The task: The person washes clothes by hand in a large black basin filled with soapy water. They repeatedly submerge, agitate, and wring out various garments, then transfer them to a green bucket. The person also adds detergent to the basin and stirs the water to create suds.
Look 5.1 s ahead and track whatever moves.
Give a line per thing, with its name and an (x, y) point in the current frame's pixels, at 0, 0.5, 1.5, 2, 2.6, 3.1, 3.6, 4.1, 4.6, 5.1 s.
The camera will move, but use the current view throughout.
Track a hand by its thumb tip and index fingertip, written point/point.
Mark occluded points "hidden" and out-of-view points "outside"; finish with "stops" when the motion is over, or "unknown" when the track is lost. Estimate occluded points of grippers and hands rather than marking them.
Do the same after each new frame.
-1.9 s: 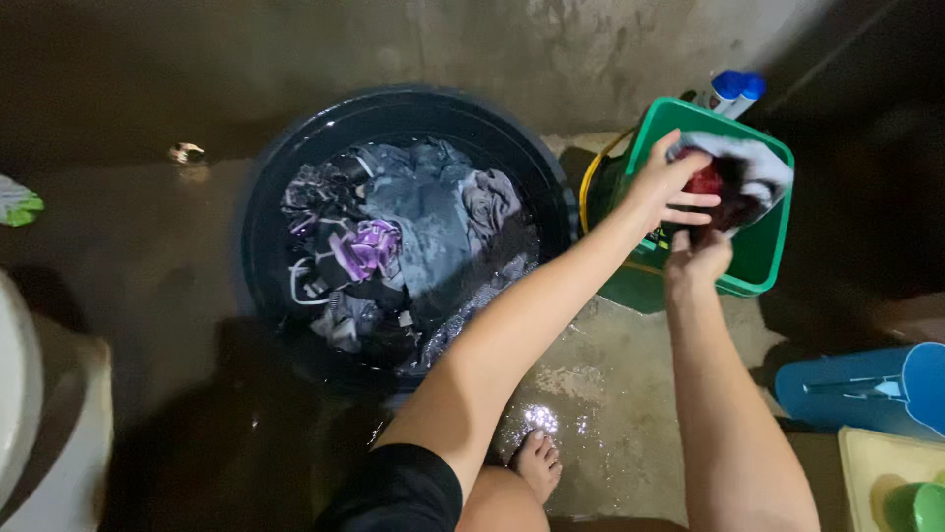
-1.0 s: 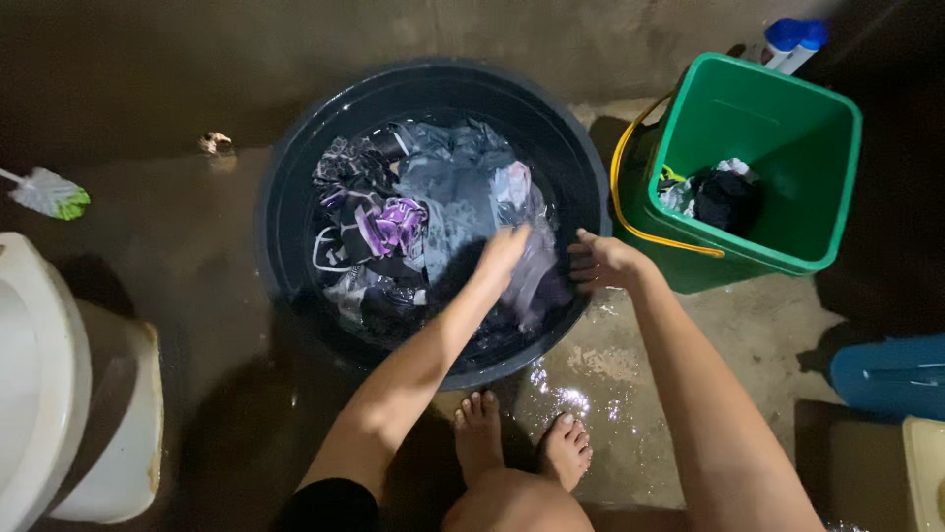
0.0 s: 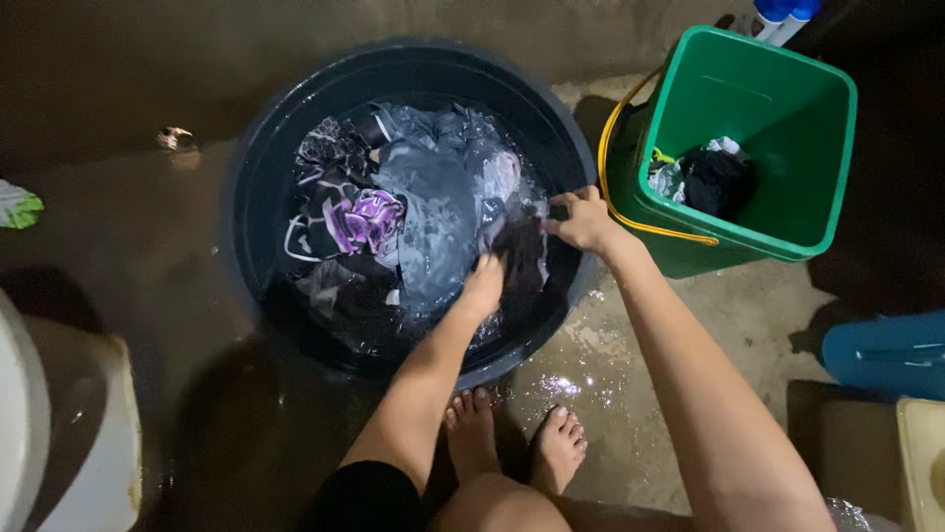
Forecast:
mauve-gray garment: (520, 244) (544, 234) (549, 172) (571, 226) (724, 147) (719, 206) stops
dark blue-gray garment: (431, 199) (431, 199) (431, 199) (431, 199) (431, 199) (468, 211) (491, 235) (524, 209) (507, 230) (507, 260)
left hand: (499, 285)/(503, 262) (557, 227)/(548, 203) (452, 152)/(496, 130) (564, 253)/(543, 232) (666, 135)/(666, 128) (489, 300)/(496, 245) (500, 284)/(507, 265) (494, 170)/(492, 174) (519, 296)/(521, 258) (476, 330)/(482, 301)
right hand: (545, 231)/(555, 201) (552, 304)/(540, 242) (594, 115)/(607, 85) (546, 168)/(516, 170) (748, 182)/(719, 161) (569, 206)/(556, 203) (549, 235)/(533, 243) (561, 170)/(546, 177) (545, 232)/(557, 205) (553, 265)/(551, 241)

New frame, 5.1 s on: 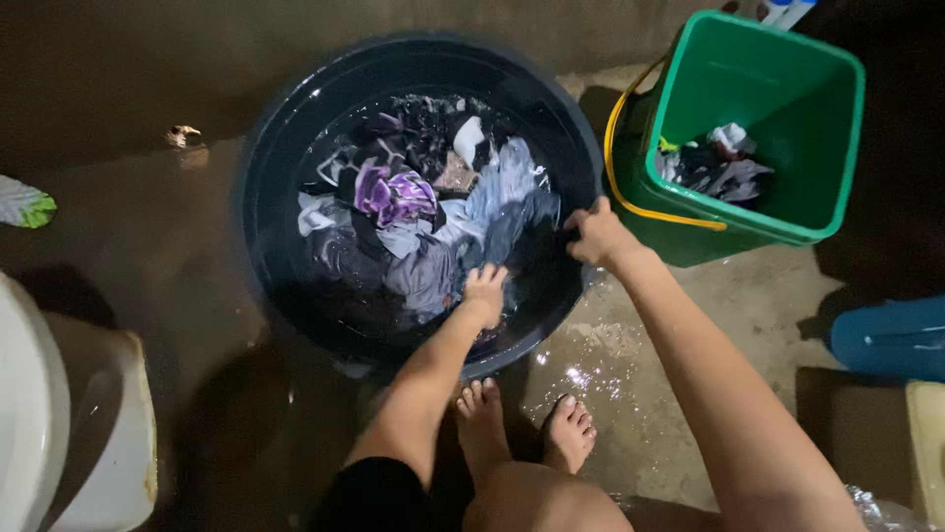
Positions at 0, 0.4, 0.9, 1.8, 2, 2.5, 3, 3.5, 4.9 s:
dark blue-gray garment: (524, 244) (522, 239) (515, 195) (596, 151) (573, 184) (622, 152) (606, 229) (755, 136) (702, 169)
light blue garment: (495, 192) (495, 192) (495, 192) (495, 192) (495, 192) (495, 192) (495, 192) (495, 192) (499, 133)
left hand: (491, 318)/(496, 289) (544, 209)/(536, 175) (511, 254)/(453, 171) (523, 196)/(500, 148) (483, 227)/(536, 184) (581, 149)/(589, 142) (615, 252)/(601, 248) (663, 100)/(655, 85) (359, 142)/(379, 144)
right hand: (569, 250)/(566, 226) (551, 270)/(538, 214) (537, 149)/(531, 125) (712, 71)/(639, 37) (605, 100)/(587, 47) (609, 79)/(593, 94) (581, 152)/(573, 171) (804, 158)/(784, 138) (582, 83)/(558, 82)

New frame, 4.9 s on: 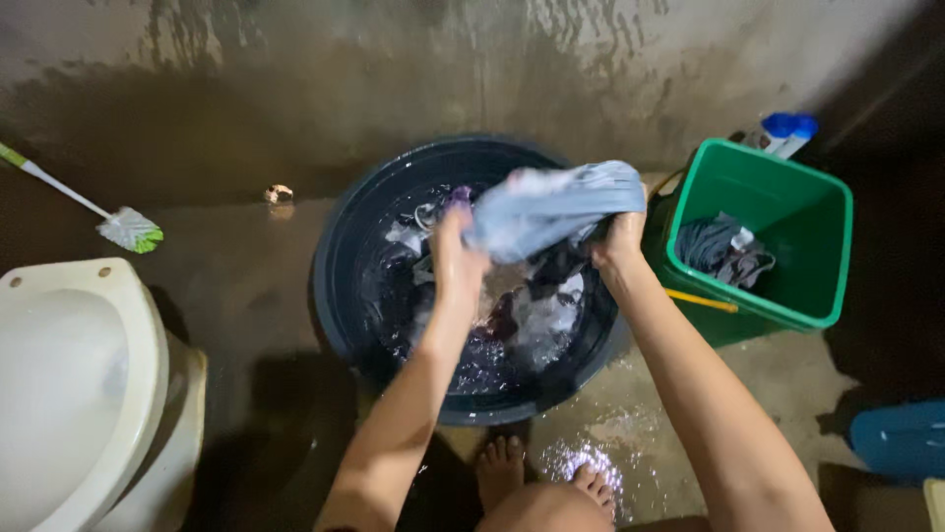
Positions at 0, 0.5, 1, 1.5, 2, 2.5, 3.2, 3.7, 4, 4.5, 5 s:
light blue garment: (554, 207) (578, 193) (624, 281) (730, 211) (714, 235) stops
maroon garment: (502, 315) (502, 315) (502, 315) (502, 315) (535, 289) (534, 320) (561, 266) (538, 277) (536, 297) (641, 274) (579, 282)
beige garment: (499, 288) (499, 288) (499, 288) (499, 288) (497, 278) (529, 307) (597, 230) (527, 244) (524, 270) (575, 285) (575, 285)
left hand: (464, 204)/(471, 207) (505, 212)/(526, 194) (647, 291)/(638, 274) (668, 171)/(688, 176) (524, 315)/(514, 276) (526, 320)/(525, 314) (528, 237)/(518, 224) (531, 336)/(527, 303) (534, 361)/(531, 353) (645, 256)/(632, 257) (548, 264)/(546, 261)
right hand: (619, 176)/(600, 174) (616, 158)/(641, 129) (613, 239)/(594, 239) (748, 219)/(720, 196) (654, 238)/(644, 229) (583, 277)/(570, 291) (629, 233)/(602, 233) (572, 282)/(573, 273) (568, 303)/(568, 297) (580, 262)/(562, 266) (594, 257)/(587, 266)

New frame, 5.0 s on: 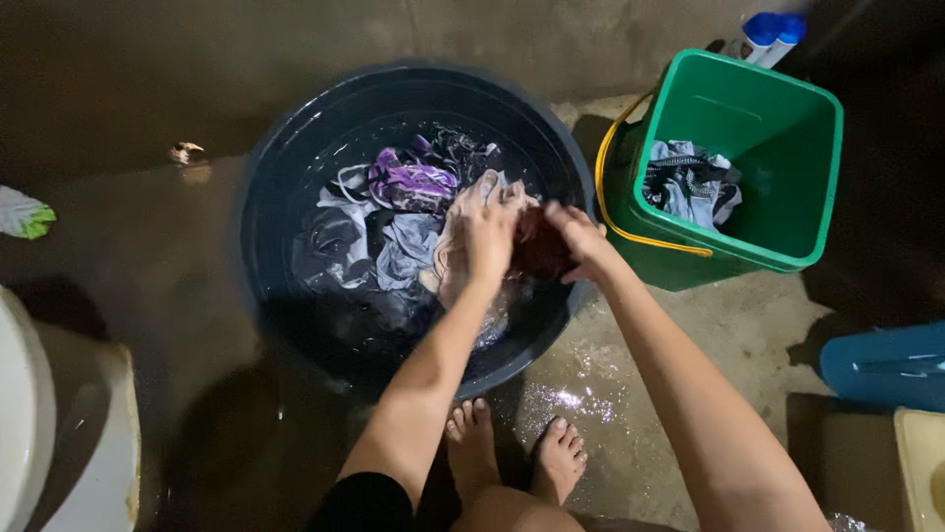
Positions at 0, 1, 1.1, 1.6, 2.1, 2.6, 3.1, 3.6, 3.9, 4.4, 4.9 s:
maroon garment: (540, 244) (520, 200) (514, 236) (547, 204) (659, 166) (749, 208) stops
beige garment: (472, 236) (472, 236) (472, 236) (472, 236) (472, 236) (489, 252) (482, 256) (486, 257) (531, 222) (511, 191) (573, 157)
left hand: (507, 220)/(504, 216) (474, 193)/(486, 183) (470, 194)/(502, 195) (505, 170)/(519, 162) (611, 116)/(614, 121) (504, 312)/(498, 277) (472, 330)/(475, 322) (479, 251)/(473, 246) (589, 133)/(544, 138) (432, 206)/(469, 200) (488, 140)/(495, 124)
right hand: (558, 209)/(552, 218) (533, 230)/(548, 181) (517, 258)/(517, 205) (571, 164)/(577, 176) (702, 154)/(641, 145) (600, 190)/(575, 200) (573, 245)/(565, 237) (560, 267)/(558, 230) (524, 275)/(550, 180) (556, 137)/(557, 144) (656, 86)/(653, 45)

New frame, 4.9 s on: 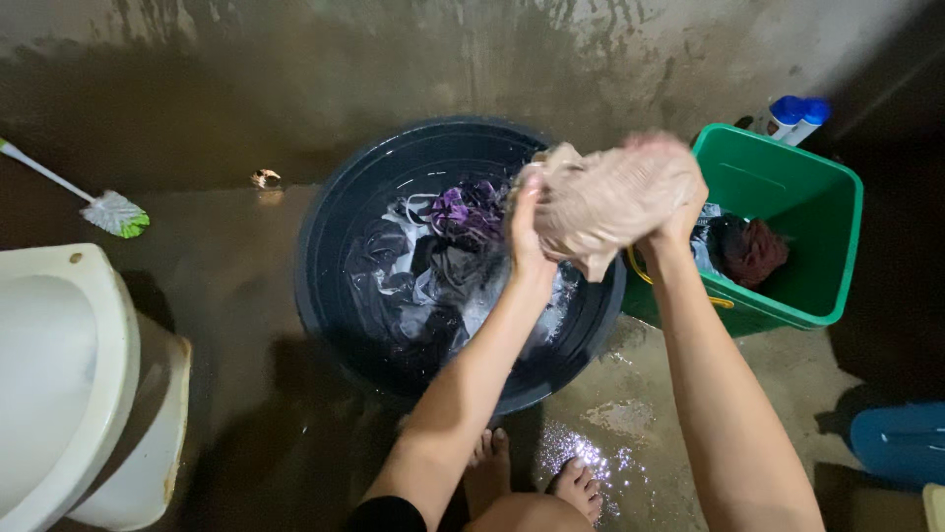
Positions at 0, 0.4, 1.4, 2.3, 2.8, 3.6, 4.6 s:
beige garment: (608, 199) (627, 212) (699, 173) stops
white and pale gray garment: (495, 307) (495, 307) (481, 306) (497, 236) (561, 204) (603, 228) (714, 212)
left hand: (535, 183)/(541, 172) (648, 234)/(646, 205) (522, 336)/(512, 327) (452, 240)/(473, 263) (501, 185)/(539, 175) (580, 216)/(589, 197) (577, 227)/(567, 205)
right hand: (678, 150)/(677, 119) (637, 181)/(616, 173) (584, 297)/(579, 273) (523, 190)/(529, 178) (603, 206)/(571, 197) (606, 203)/(588, 202) (703, 227)/(707, 222)

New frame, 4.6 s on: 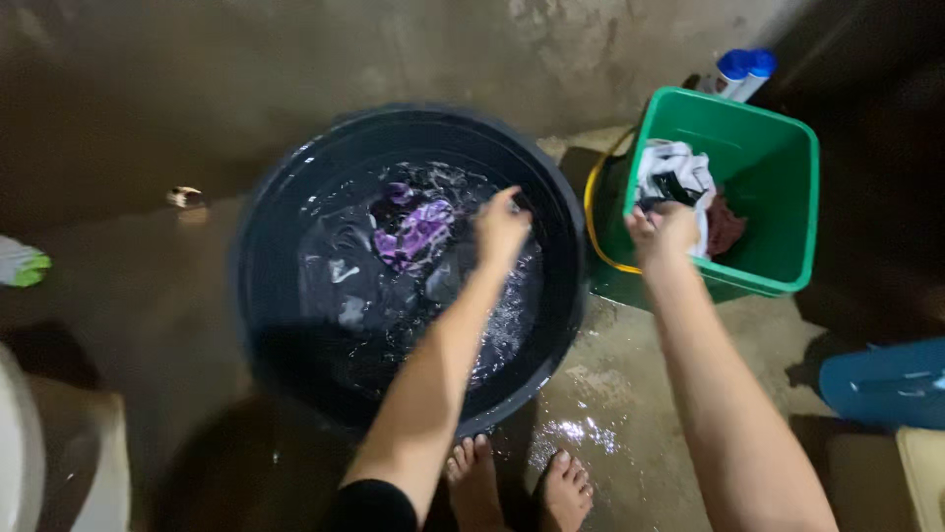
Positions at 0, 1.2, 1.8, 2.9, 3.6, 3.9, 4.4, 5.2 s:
gray and black garment: (480, 273) (500, 278) (506, 275) (513, 288) (458, 306) (494, 233) (565, 301) (673, 188)
left hand: (532, 217)/(518, 195) (483, 258)/(472, 265) (475, 261)/(472, 262) (525, 282)/(515, 269) (443, 252)/(479, 234) (437, 213)/(470, 189) (579, 298)/(574, 288) (457, 279)/(436, 232)
right hand: (660, 204)/(663, 197) (539, 227)/(535, 243) (555, 259)/(544, 243) (527, 323)/(516, 261) (455, 345)/(449, 302) (509, 216)/(519, 201) (538, 263)/(520, 259) (553, 251)/(542, 245)

